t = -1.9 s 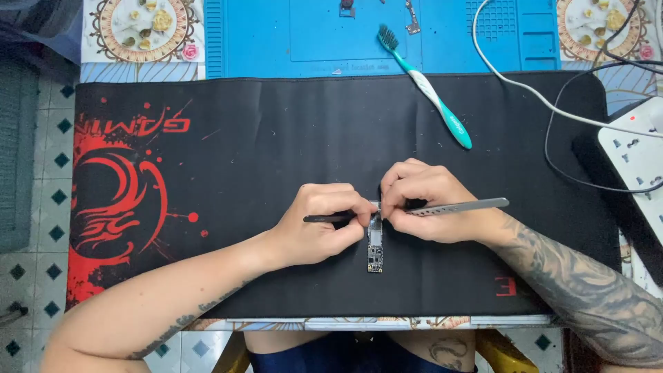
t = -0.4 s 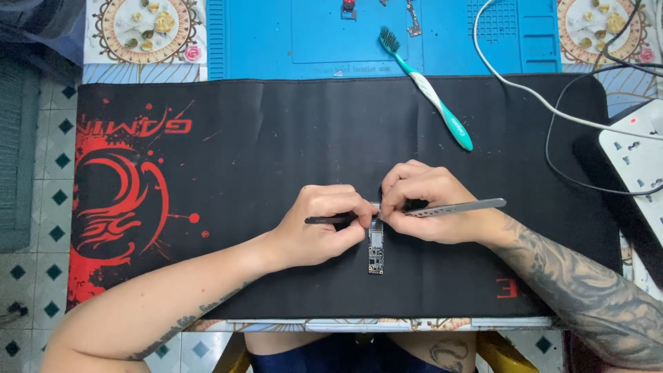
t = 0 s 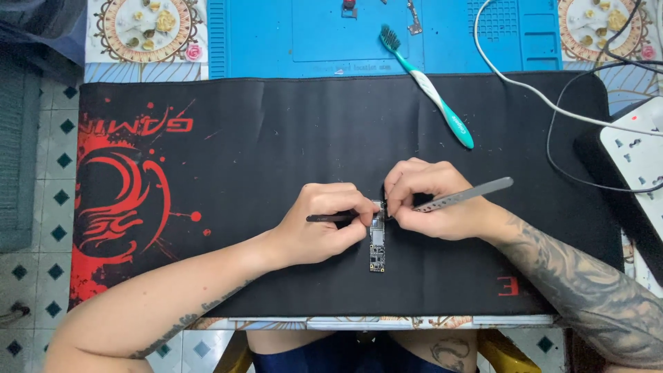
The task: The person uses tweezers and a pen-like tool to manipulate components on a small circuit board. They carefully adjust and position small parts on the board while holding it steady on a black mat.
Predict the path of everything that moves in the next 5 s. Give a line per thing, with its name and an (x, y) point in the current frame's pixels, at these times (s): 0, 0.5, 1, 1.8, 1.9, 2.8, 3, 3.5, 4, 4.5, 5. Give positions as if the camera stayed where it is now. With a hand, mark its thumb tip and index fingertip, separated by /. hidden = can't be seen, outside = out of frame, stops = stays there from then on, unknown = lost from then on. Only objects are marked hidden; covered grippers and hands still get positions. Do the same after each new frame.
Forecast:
silver metal tweezers: (454, 198) (457, 190) (443, 184) (437, 186) (440, 189) (464, 206) (451, 233) (457, 222) (452, 238) (447, 242) (446, 242)
black pen-like tool: (334, 218) (329, 224) (338, 238) (341, 238) (342, 238) (341, 237) (342, 236) (340, 227) stops
small circuit board: (377, 237) (373, 247) (371, 260) (375, 251) (377, 250) (379, 233) (380, 231) (383, 226) (381, 231) stops
left hand: (361, 216)/(369, 225) (361, 214)/(372, 221) (374, 236)/(380, 235) (376, 234)/(386, 232) (375, 234)/(388, 234) (373, 236)/(382, 246) (372, 236)/(381, 246) (375, 226)/(382, 235) (373, 228)/(378, 231) (373, 230)/(374, 236) (371, 231)/(374, 237)
right hand: (394, 207)/(392, 218) (398, 167)/(393, 170) (397, 161)/(396, 160) (398, 166)/(397, 162) (399, 168)/(399, 164) (424, 180)/(413, 180) (396, 227)/(409, 229) (401, 222)/(417, 227) (400, 238)/(414, 244) (398, 241)/(410, 249) (398, 242)/(411, 250)

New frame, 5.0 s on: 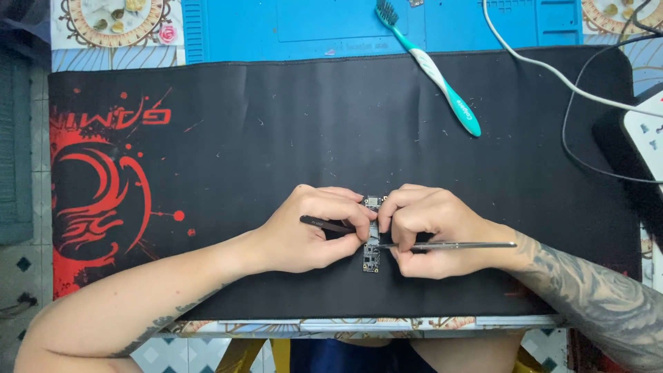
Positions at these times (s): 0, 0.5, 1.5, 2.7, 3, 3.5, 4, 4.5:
silver metal tweezers: (445, 246) (448, 246) (446, 256) (447, 261) (449, 253) (448, 261) (448, 265) (446, 267)

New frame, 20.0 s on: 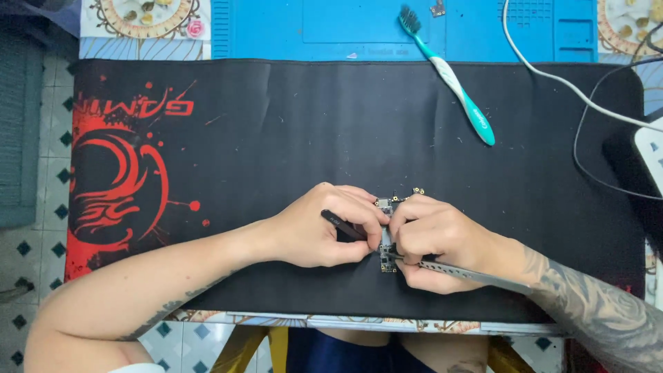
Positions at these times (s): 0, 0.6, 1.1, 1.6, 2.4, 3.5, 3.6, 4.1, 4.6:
silver metal tweezers: (461, 273) (462, 271) (461, 274) (466, 272) (465, 271) (473, 277) (468, 270) (470, 270) (467, 275)
right hand: (399, 258)/(420, 270) (398, 253)/(423, 266) (398, 257)/(421, 269) (400, 258)/(424, 270) (402, 261)/(423, 272) (408, 256)/(436, 270) (403, 259)/(430, 272) (403, 252)/(429, 267) (401, 253)/(425, 268)

